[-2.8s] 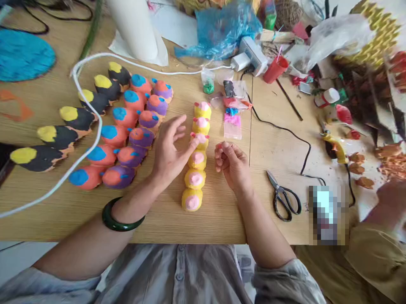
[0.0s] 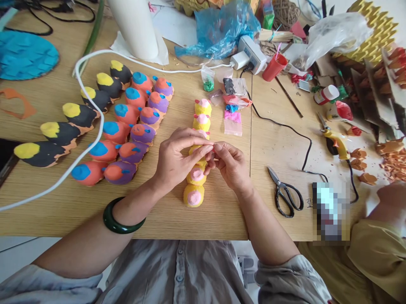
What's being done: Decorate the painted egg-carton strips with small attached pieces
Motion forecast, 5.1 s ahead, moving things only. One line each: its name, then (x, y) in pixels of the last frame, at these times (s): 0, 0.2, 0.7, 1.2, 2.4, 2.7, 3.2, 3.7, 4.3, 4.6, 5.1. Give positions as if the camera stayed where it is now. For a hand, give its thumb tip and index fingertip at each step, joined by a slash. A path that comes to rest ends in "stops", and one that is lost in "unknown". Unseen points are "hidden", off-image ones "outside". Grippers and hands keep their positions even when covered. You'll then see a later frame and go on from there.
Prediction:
small red clay piece: (214, 145) (215, 145) (213, 144) (214, 152) (214, 146) (209, 136) (206, 135) (207, 136) (209, 138) (210, 138) (212, 142)
left hand: (212, 145)/(213, 146) (213, 145)/(217, 139) (211, 142)/(217, 145) (214, 149)/(215, 149) (210, 146)/(216, 147) (206, 138)/(209, 138) (204, 133)/(204, 132) (206, 135)/(207, 136) (208, 137)/(207, 137) (209, 138)/(209, 137) (211, 143)/(218, 141)
right hand: (215, 144)/(209, 155) (216, 142)/(211, 155) (213, 148)/(208, 150) (211, 154)/(206, 151) (214, 145)/(210, 157) (223, 141)/(217, 141) (227, 135)/(221, 139) (223, 136)/(219, 144) (221, 143)/(216, 143) (218, 139)/(213, 142) (213, 143)/(211, 148)

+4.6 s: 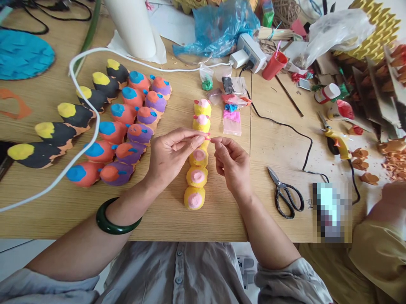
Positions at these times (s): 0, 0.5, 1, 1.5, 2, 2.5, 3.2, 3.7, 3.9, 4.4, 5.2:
left hand: (207, 137)/(207, 137) (209, 143)/(216, 141) (206, 142)/(214, 140) (208, 143)/(215, 143) (205, 140)/(210, 143) (206, 141)/(212, 141) (206, 143)/(217, 136) (205, 141)/(215, 136) (208, 142)/(212, 144) stops
right hand: (216, 139)/(211, 142) (211, 143)/(209, 148) (213, 141)/(210, 147) (208, 144)/(209, 149) (211, 142)/(205, 146) (211, 141)/(210, 148) (210, 141)/(211, 148) (209, 143)/(210, 149) stops

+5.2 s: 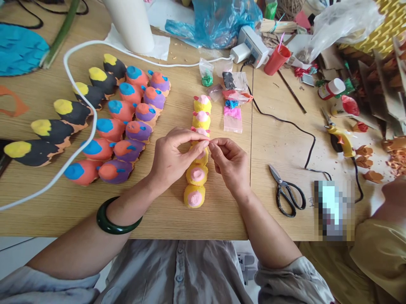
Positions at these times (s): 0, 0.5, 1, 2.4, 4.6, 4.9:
small red clay piece: (209, 141) (190, 139) (192, 151) (191, 148) hidden hidden
left hand: (209, 141)/(212, 142) (189, 134)/(187, 137) (194, 148)/(191, 151) (194, 146)/(191, 144) (141, 186)/(145, 182) (137, 190)/(146, 185)
right hand: (208, 142)/(209, 147) (216, 138)/(212, 141) stops

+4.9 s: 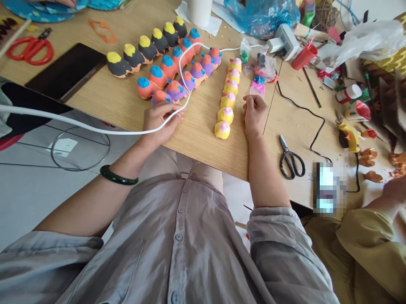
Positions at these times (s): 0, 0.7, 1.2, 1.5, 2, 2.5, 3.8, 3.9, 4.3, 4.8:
white charging cable: (189, 95) (189, 95) (189, 95) (189, 95) (189, 95) (189, 95) (172, 21) outside (140, 3) (154, 66)
left hand: (180, 113)/(186, 113) (181, 115)/(186, 113) (181, 114)/(187, 112) (187, 117)/(193, 117) (187, 118)/(191, 95) (186, 117)/(190, 93) (179, 60)/(172, 7) (174, 39)/outside (151, 21)/outside (133, 41)/(116, 2)

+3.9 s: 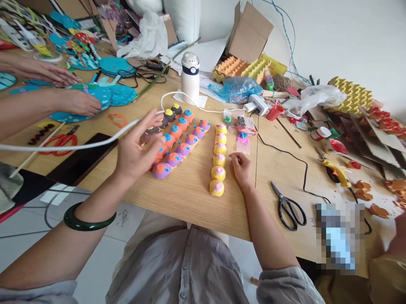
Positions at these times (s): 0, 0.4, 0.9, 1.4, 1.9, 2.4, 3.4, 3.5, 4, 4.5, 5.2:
black egg-carton strip with yellow tops: (159, 124) (159, 124) (159, 124) (166, 131) (166, 135) stops
small red clay piece: hidden hidden hidden hidden hidden hidden hidden hidden hidden (241, 183) (230, 188)
white charging cable: (161, 111) (146, 103) (156, 136) stops
black smartphone: (82, 159) (82, 159) (82, 159) (82, 159) (82, 159) (82, 159) (105, 161) stops
left hand: (169, 140)/(155, 108) (152, 118)/(135, 99) (138, 129)/(128, 109) (157, 146)/(157, 132) (156, 156)/(155, 143) (113, 161)/(99, 144) (120, 166)/(102, 152) (112, 171)/(104, 160) (218, 190)/(223, 182) (216, 189)/(222, 173) (217, 189)/(222, 182)
right hand: (232, 155)/(229, 157) (231, 155)/(228, 158) (231, 153)/(229, 157) (232, 153)/(229, 157) (233, 151)/(230, 156) (231, 154)/(228, 157) (241, 155)/(241, 151) (242, 158)/(244, 151) (245, 174)/(240, 171) (238, 183)/(238, 177) (232, 189)/(230, 190)

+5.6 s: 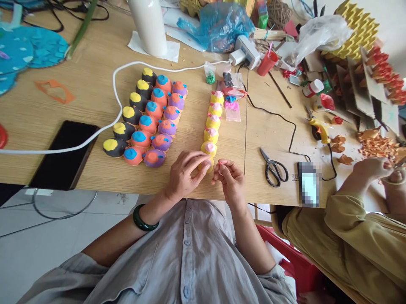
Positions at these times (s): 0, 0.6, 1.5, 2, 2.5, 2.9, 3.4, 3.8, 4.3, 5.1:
purple egg-carton strip with orange tops: (169, 122) (169, 122) (169, 122) (169, 122) (169, 127) (172, 126) (174, 126) (178, 69) (241, 59) (232, 63)
small red clay piece: (219, 164) (209, 173) (207, 171) (185, 174) (187, 174) stops
left hand: (207, 164)/(212, 158) (208, 173)/(209, 175) (202, 173)/(206, 173) (182, 173)/(186, 173) (184, 173)/(186, 173) (183, 172)/(187, 173) stops
right hand: (221, 164)/(218, 163) (212, 170)/(208, 181) (209, 168)/(205, 182) (183, 138)/(174, 131) (169, 126)/(149, 119) (166, 125)/(148, 120) (168, 125)/(147, 119) (193, 63)/(171, 35) (240, 57)/(244, 59) (236, 67)/(233, 68)

